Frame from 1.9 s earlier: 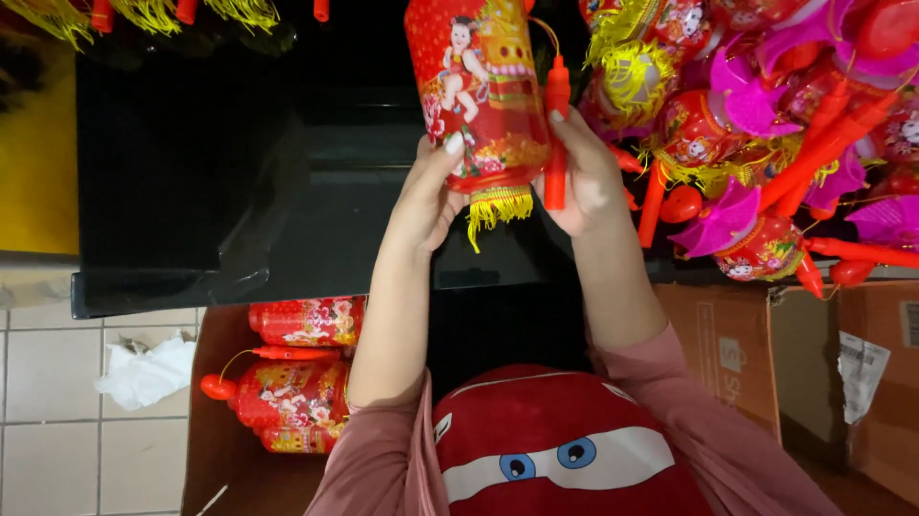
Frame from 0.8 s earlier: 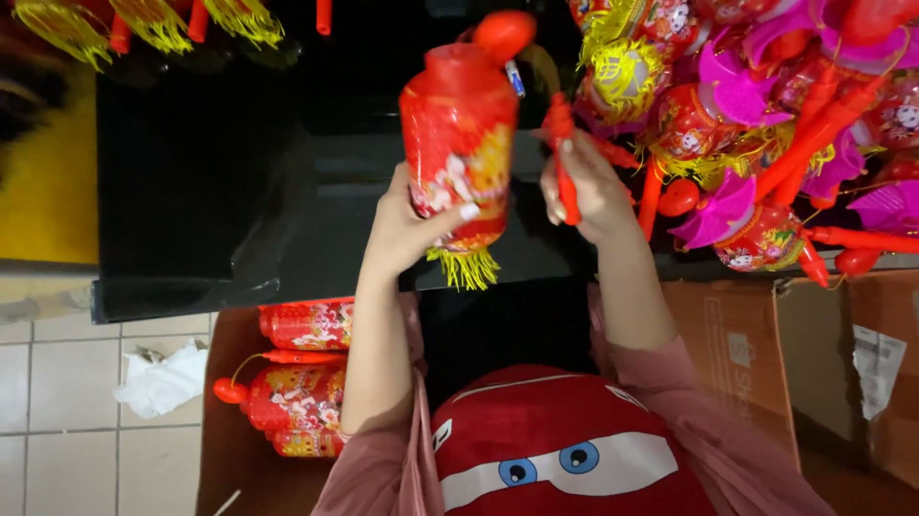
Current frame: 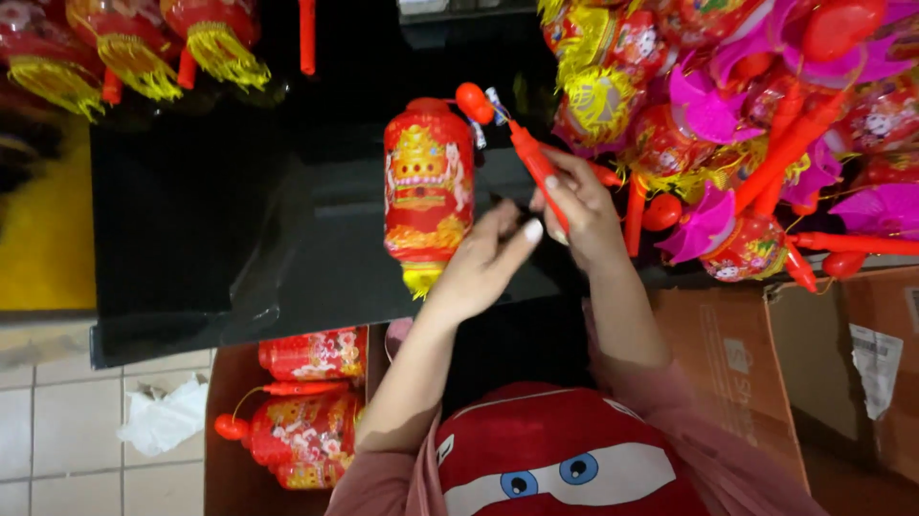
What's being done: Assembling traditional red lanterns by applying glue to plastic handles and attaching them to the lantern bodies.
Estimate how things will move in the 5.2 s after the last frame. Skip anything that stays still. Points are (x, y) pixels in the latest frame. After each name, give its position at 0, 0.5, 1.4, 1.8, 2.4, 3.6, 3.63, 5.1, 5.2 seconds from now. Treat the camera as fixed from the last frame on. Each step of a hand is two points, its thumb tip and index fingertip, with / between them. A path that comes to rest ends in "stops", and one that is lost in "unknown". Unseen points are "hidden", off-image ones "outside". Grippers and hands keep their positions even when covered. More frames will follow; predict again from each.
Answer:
red plastic lantern handle: (540, 172) (528, 194) (524, 196) (526, 190) (523, 195) (517, 190) (517, 189) (476, 176) (476, 167)
small blue and white battery: (478, 135) (478, 135) (478, 135) (478, 135) (478, 135) (478, 135) (478, 135) (476, 106) (484, 95)
small blue and white battery: (497, 105) (497, 105) (497, 105) (497, 105) (497, 105) (497, 105) (497, 105) (479, 84) (492, 71)
left hand: (531, 230)/(523, 209) (502, 168)/(510, 154) (487, 170)/(494, 159) (479, 170)/(487, 157) (480, 170)/(487, 157) (487, 173)/(490, 161) (486, 173)/(490, 161) (455, 150)/(464, 159) (456, 141)/(465, 155)
right hand: (550, 178)/(544, 153) (568, 216)/(547, 218) (552, 226)/(556, 210) (552, 223)/(551, 214) (549, 222)/(551, 226) (555, 212)/(548, 199) (553, 213)/(549, 198) (478, 87)/(471, 68) (489, 76)/(484, 53)

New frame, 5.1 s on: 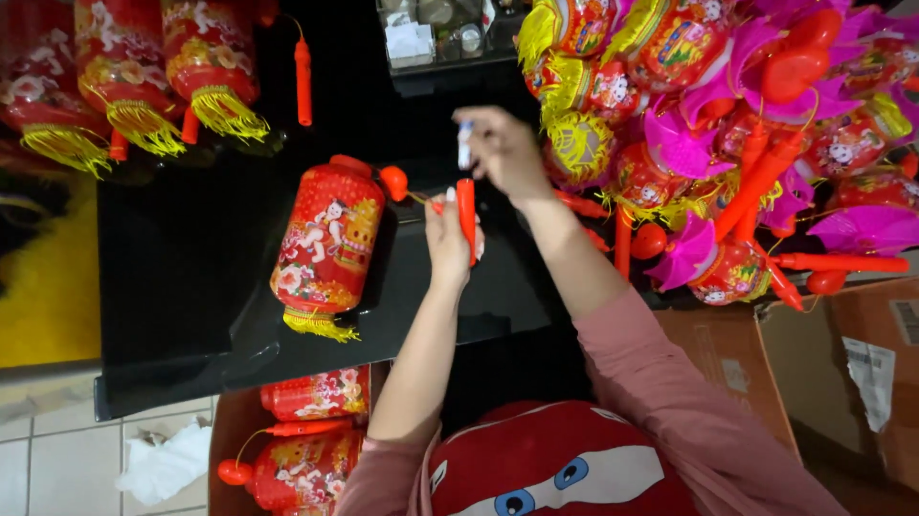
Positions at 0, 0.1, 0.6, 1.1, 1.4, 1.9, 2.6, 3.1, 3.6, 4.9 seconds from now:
red plastic lantern handle: (467, 218) (467, 210) (468, 209) (472, 211) (475, 217) (472, 216) (470, 217) (479, 223) (462, 214) (490, 218)
small blue and white battery: (464, 153) (470, 145) (480, 153) (490, 155) (479, 180) hidden hidden hidden hidden hidden
small blue and white battery: (465, 135) (476, 126) (487, 135) (481, 141) (483, 145) (481, 139) (482, 150) (490, 174) (458, 179) hidden
left hand: (445, 196)/(454, 202) (446, 187)/(456, 199) (447, 183)/(458, 195) (454, 183)/(461, 197) (460, 190)/(462, 201) (456, 191)/(460, 204) (455, 191)/(460, 204) (464, 197)/(464, 206) (444, 193)/(457, 197) (466, 192)/(463, 175)
right hand: (464, 138)/(457, 120) (474, 130)/(467, 109) (485, 142)/(479, 122) (486, 148)/(496, 126) (474, 178)/(476, 174) (462, 143)/(465, 125) (483, 153)/(480, 120) (478, 185)/(465, 173) (463, 224)/(469, 177) (493, 230)/(499, 216)

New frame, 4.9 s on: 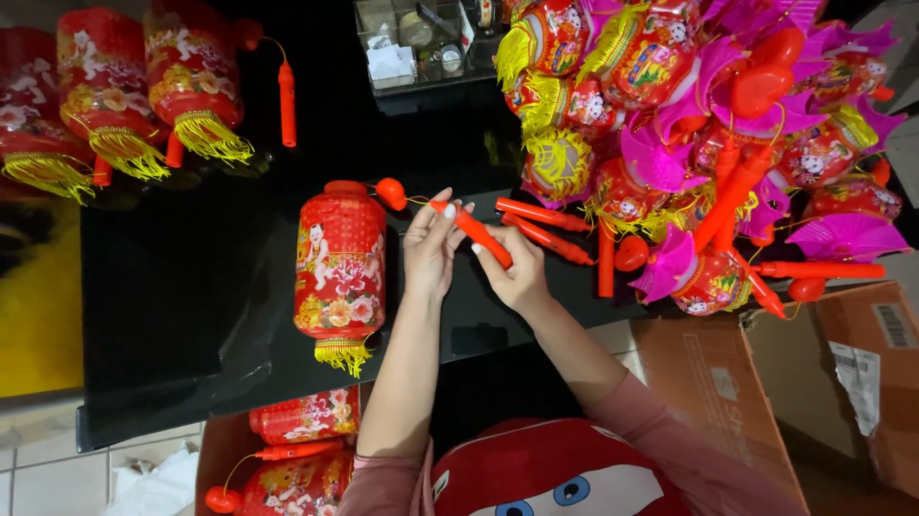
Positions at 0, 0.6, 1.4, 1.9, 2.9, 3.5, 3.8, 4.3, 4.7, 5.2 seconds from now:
left hand: (450, 208)/(447, 191) (459, 209)/(457, 187) (461, 210)/(462, 183) (462, 210)/(459, 188) (454, 210)/(455, 194) (464, 216)/(464, 188) (462, 219)/(464, 191) (467, 216)/(465, 190) stops
right hand: (478, 246)/(483, 232) (486, 244)/(482, 230) (487, 234)/(482, 224) (477, 239)/(481, 220) (476, 242)/(483, 219) (474, 245)/(484, 220) (487, 230)/(474, 224) (485, 233)/(478, 225) (481, 237)/(480, 226) (488, 230)/(474, 226)

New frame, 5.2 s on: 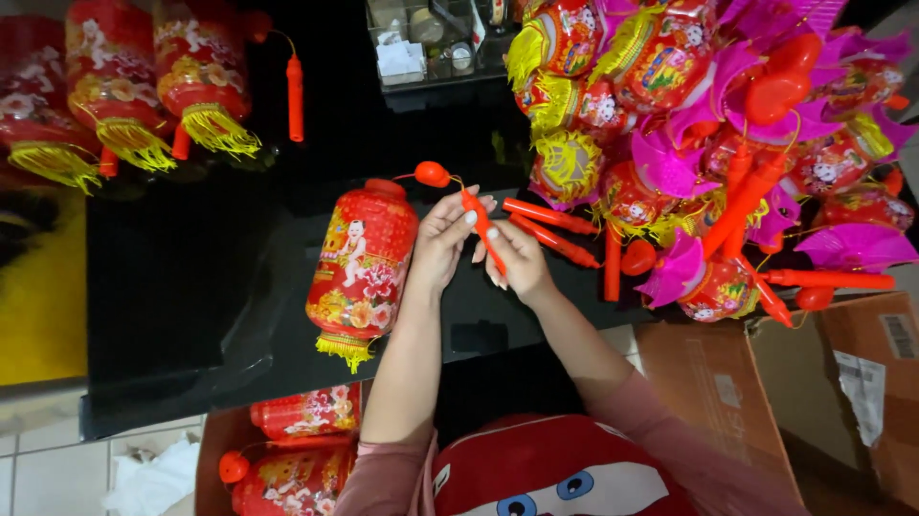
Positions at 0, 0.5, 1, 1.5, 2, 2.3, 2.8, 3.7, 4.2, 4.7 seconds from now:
left hand: (475, 214)/(473, 187) (476, 211)/(473, 186) (473, 213)/(471, 187) (471, 214)/(473, 190) (467, 213)/(465, 193) (469, 210)/(476, 194) (477, 214)/(479, 201) (477, 214)/(481, 205) (481, 213)/(495, 205) (482, 216)/(494, 206)
right hand: (492, 230)/(478, 225) (492, 229)/(486, 218) (487, 235)/(482, 223) (488, 236)/(476, 233) (481, 236)/(473, 227) (493, 224)/(474, 248) stops

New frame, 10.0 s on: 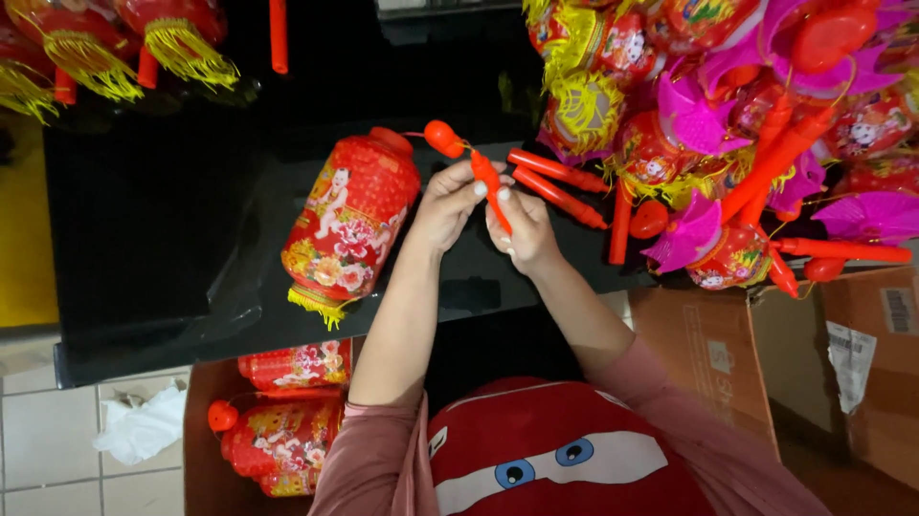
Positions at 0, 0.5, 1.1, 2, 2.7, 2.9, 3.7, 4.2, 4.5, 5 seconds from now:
red plastic lantern handle: (491, 191) (488, 188) (482, 187) (468, 171) (472, 172) (471, 173) (488, 183) (486, 182) (482, 179) (480, 158)
left hand: (488, 185)/(496, 162) (484, 180)/(493, 158) (462, 162)/(477, 144) (444, 157)/(457, 138) (450, 154)/(464, 141) (448, 153)/(461, 142) (458, 156)/(471, 143) (457, 154)/(471, 143) (453, 152)/(471, 143) (445, 128)/(467, 118)
right hand: (503, 188)/(489, 227) (501, 184)/(487, 218) (504, 186)/(499, 232) (503, 194)/(499, 207) (495, 198)/(492, 218) (506, 192)/(496, 213) (495, 206)/(500, 205) (498, 204)/(493, 205) (495, 204)/(505, 187) (492, 186)/(500, 163)

